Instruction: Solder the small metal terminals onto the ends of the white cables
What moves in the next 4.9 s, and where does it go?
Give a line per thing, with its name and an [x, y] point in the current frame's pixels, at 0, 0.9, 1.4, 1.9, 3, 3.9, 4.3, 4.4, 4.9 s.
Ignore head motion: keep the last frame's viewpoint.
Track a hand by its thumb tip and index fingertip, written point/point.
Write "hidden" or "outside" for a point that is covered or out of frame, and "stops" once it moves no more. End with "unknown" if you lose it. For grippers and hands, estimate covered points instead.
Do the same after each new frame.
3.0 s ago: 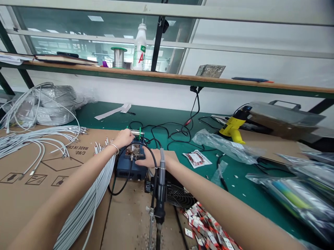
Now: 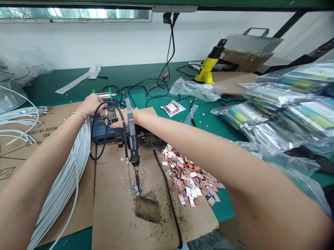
brown cleaning sponge: [147, 210] [147, 210] [147, 210] [147, 210] [148, 216] [154, 198] [152, 202] [151, 200] [152, 209]
white cable with terminal: hidden hidden [76, 179] [64, 169] outside outside outside outside outside
left hand: [106, 106]/[103, 109] [105, 107]/[101, 112] [72, 117]/[66, 127] [63, 143]/[59, 152] outside/[114, 228] outside outside outside outside

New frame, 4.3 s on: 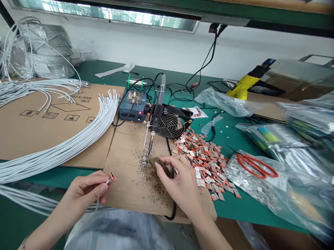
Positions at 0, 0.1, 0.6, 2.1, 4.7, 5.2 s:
brown cleaning sponge: [158, 165] [158, 164] [157, 170] [149, 181] stops
white cable with terminal: [101, 192] [102, 191] [102, 192] [132, 166] hidden hidden
white cable: hidden hidden hidden hidden [58, 107] [184, 208]
left hand: [108, 185]/[107, 200] [109, 184]/[108, 197] [108, 181]/[113, 187] [143, 162]/[142, 168] [51, 113]/[60, 115] [178, 212]/[180, 240]
right hand: [158, 163]/[158, 162] [159, 162]/[158, 161] [158, 169]/[157, 166] [152, 162]/[151, 160] unknown

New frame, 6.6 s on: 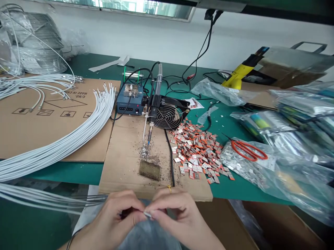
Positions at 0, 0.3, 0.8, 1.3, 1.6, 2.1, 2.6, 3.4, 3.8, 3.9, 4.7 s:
white cable: [145, 214] [142, 209] [143, 209] [140, 207] [140, 206] [143, 208] [144, 216] [119, 195] [125, 165] [124, 165] [128, 159]
small metal terminal with orange edge: hidden hidden hidden hidden hidden hidden hidden hidden [179, 154] [177, 154] [151, 150]
left hand: [145, 212]/[145, 219] [145, 212]/[142, 222] [143, 209]/[145, 219] [139, 210]/[138, 219] [139, 206]/[136, 217] [145, 209]/[144, 218] [145, 209]/[142, 229] [124, 195]/[117, 199] [136, 161]/[136, 161] [140, 158]/[140, 159] [145, 153]/[147, 154]
right hand: [151, 209]/[141, 211] [149, 207]/[140, 209] [150, 208]/[138, 210] [144, 206]/[135, 203] [143, 200]/[145, 209] [146, 204]/[148, 216] [149, 217]/[149, 217] [183, 158]/[179, 159] [179, 155]/[176, 153] [177, 155]/[171, 152] [150, 149]/[149, 150]

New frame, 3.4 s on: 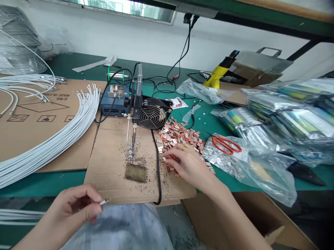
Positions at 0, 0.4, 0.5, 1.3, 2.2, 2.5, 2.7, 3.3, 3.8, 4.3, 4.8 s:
white cable: [100, 204] [109, 170] [108, 170] [112, 164] [113, 162] [113, 162] [113, 161] [113, 162] [118, 159] stops
small metal terminal with orange edge: hidden [164, 153] [161, 153] [135, 152] stops
left hand: [104, 204]/[98, 209] [120, 165]/[121, 165] [124, 161]/[125, 162] [130, 155]/[133, 157] [130, 153]/[131, 156] [130, 153]/[131, 156] [130, 153]/[131, 156] [131, 153]/[129, 158] [129, 154]/[125, 158] stops
right hand: [168, 157]/[165, 158] [164, 154]/[161, 152] [161, 155]/[156, 152] [133, 151]/[134, 152] [135, 149]/[135, 151] [134, 148]/[135, 150] [135, 149]/[135, 150] stops

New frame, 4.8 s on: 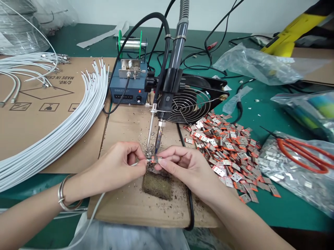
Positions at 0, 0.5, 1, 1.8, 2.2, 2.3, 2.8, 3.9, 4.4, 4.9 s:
white cable: hidden hidden hidden hidden hidden hidden hidden [55, 137] outside outside
left hand: [147, 163]/[140, 167] [147, 163]/[141, 168] [145, 164]/[140, 168] [148, 164]/[147, 165] [146, 164]/[147, 166] [147, 163]/[147, 165] [147, 163]/[145, 167] [48, 135]/[54, 138] unknown

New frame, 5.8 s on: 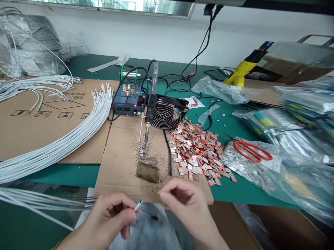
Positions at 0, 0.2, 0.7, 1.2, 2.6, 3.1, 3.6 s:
white cable: [137, 208] [138, 207] [139, 205] [141, 219] [123, 186] [120, 168] [124, 162]
small metal terminal with orange edge: hidden hidden hidden hidden [177, 158] [165, 163] [149, 153]
left hand: [141, 212]/[140, 221] [137, 210]/[138, 218] [146, 208]/[136, 217] [138, 214]/[134, 233] [124, 186]/[125, 188] [135, 158]/[136, 160] [143, 154]/[141, 158]
right hand: [160, 190]/[160, 195] [141, 207]/[142, 207] [144, 203]/[145, 212] [143, 219]/[146, 224] [181, 157]/[181, 158] [168, 163]/[162, 163] [148, 156]/[149, 154]

